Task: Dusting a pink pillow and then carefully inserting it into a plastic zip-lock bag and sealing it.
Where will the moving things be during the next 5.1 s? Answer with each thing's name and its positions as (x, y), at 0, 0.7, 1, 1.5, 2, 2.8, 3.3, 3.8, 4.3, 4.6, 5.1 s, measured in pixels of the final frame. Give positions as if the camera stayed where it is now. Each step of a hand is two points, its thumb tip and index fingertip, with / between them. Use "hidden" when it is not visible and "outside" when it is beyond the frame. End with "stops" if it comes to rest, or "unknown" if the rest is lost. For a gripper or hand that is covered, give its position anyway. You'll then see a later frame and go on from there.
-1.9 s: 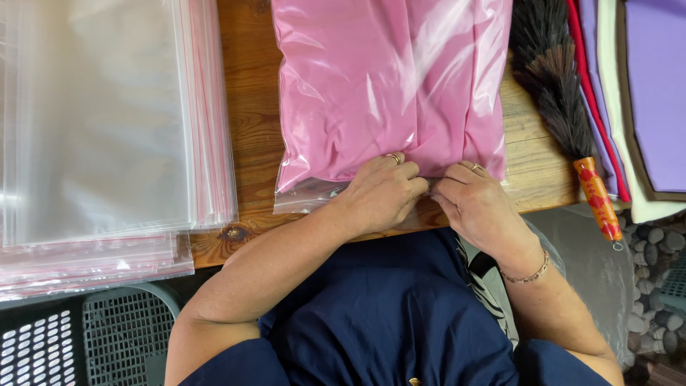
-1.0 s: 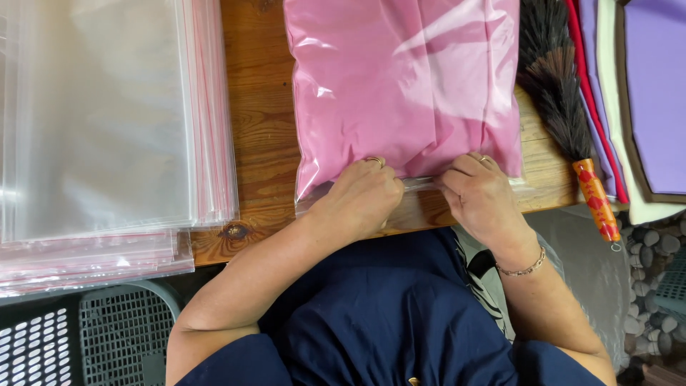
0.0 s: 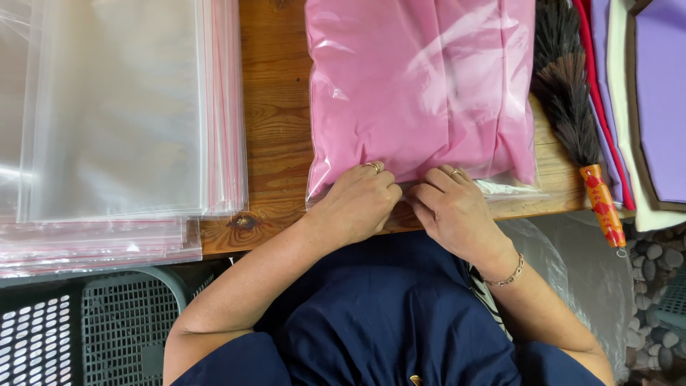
pink pillow in clear zip-lock bag: (421, 88) (424, 91) (426, 93) (424, 91) (429, 85) (429, 78) (431, 80) (423, 80) (428, 85) (419, 91) (336, 58)
left hand: (387, 206)/(382, 203) (367, 210)/(363, 205) (369, 215)/(363, 208) (350, 216)/(345, 212) (348, 190)/(346, 190) (345, 180)/(339, 179) (347, 181)/(340, 188) (320, 184)/(316, 184) (372, 154)/(351, 120) (368, 163)/(348, 142) (350, 144)/(284, 95)
right hand: (414, 197)/(416, 197) (412, 195)/(417, 190) (397, 198)/(397, 198) (388, 202)/(391, 193) (383, 185)/(390, 188) (371, 175)/(379, 176) (368, 182)/(370, 179) (406, 176)/(412, 179) (518, 141)/(556, 125) (486, 137)/(507, 136) (461, 62)/(492, 22)

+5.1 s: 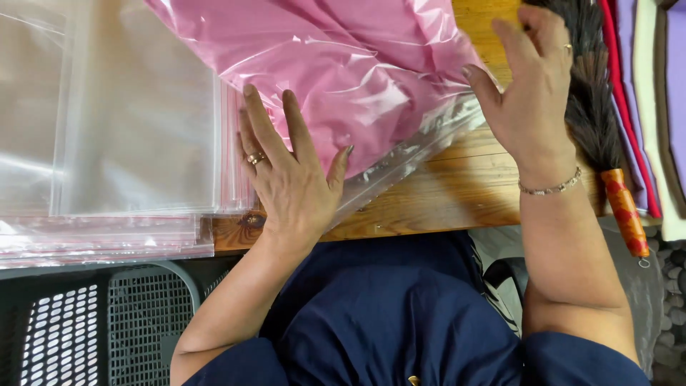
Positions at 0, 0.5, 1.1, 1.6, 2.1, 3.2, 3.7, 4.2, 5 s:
pink pillow in clear zip-lock bag: (338, 62) (337, 83) (337, 82) (334, 89) (334, 88) (337, 88) stops
left hand: (352, 146)/(287, 99) (412, 209)/(403, 172) (417, 188)/(396, 180) (426, 213)/(422, 200) (434, 193)/(428, 187) (425, 196)/(426, 197) stops
right hand: (467, 63)/(499, 22) (462, 178)/(460, 172) (454, 171)/(452, 164) (460, 178)/(461, 170) (463, 173)/(461, 165) (469, 173)/(465, 174) (466, 178)/(463, 173) (470, 173)/(468, 174) (469, 177)/(466, 178)

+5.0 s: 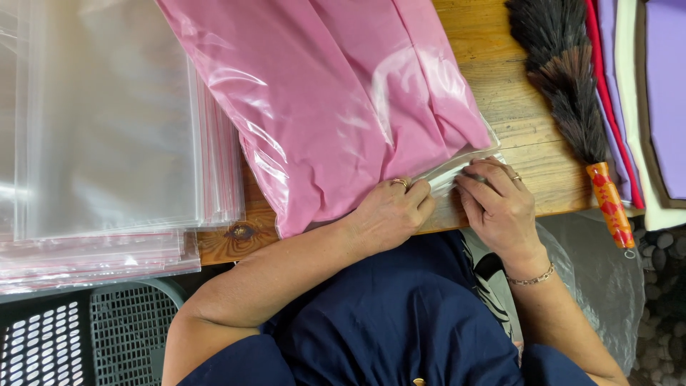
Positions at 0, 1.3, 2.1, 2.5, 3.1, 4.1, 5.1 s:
pink pillow in clear zip-lock bag: (325, 94) (324, 95) (343, 85) (387, 39) (392, 43) (389, 58) (389, 75)
left hand: (419, 200)/(419, 201) (421, 214)/(418, 210) (401, 204)/(410, 209) (400, 147)/(410, 147) (405, 156)/(406, 142) (407, 157)/(410, 167) (414, 192)/(398, 197)
right hand: (460, 179)/(457, 180) (437, 202)/(447, 184) (399, 23)/outside outside/(528, 3) (443, 159)/(446, 147) (473, 157)/(474, 156) (451, 191)/(457, 196)

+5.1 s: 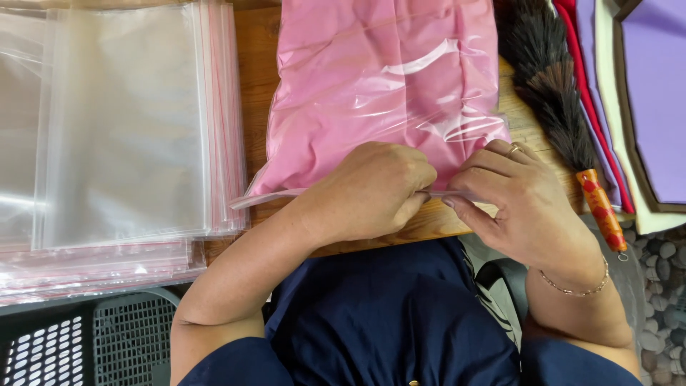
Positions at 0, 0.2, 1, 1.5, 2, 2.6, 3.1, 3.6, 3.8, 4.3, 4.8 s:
left hand: (412, 195)/(397, 200) (415, 200)/(405, 205) (418, 202)/(396, 200) (417, 202)/(398, 205) (415, 201)/(399, 203) (416, 202)/(400, 203) (418, 197)/(402, 200) (420, 203)/(411, 201) (419, 203)/(412, 205) stops
right hand: (447, 193)/(452, 198) (443, 196)/(450, 199) (450, 198)/(454, 198) (450, 201)/(453, 200) (450, 198)/(453, 200) (448, 202)/(453, 201) (446, 197)/(456, 201) (450, 199)/(463, 201) (452, 195)/(461, 200) (459, 197)/(468, 204) (468, 204)/(488, 211)

